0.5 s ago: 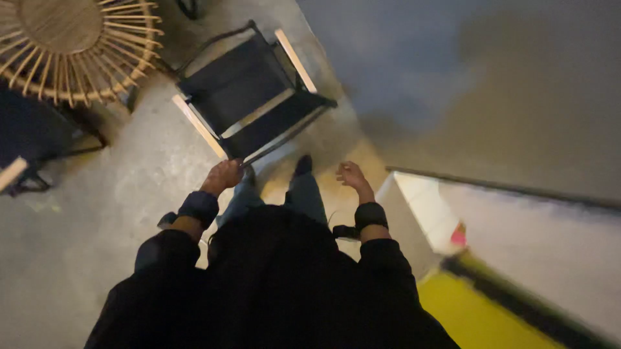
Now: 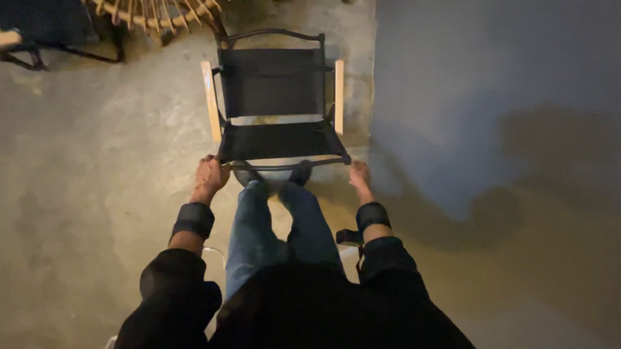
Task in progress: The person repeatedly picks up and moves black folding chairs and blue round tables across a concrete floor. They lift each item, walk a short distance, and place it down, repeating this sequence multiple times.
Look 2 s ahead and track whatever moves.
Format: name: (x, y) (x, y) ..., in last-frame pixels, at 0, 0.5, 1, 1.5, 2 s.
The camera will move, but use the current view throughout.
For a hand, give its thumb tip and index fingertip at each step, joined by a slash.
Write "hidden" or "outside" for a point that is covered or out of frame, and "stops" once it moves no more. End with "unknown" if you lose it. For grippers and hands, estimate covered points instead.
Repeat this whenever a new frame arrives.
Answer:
black folding chair with wooden armrests: (277, 105) (281, 117) (290, 121) (276, 131) (254, 120)
left hand: (229, 166)/(225, 155) (227, 172)/(219, 179) (234, 173)/(226, 176) (218, 174)/(204, 181) (196, 171)/(186, 180)
right hand: (352, 161)/(354, 161) (351, 173)/(353, 177) (359, 175)/(366, 183) (341, 187)/(348, 192) (326, 171)/(335, 177)

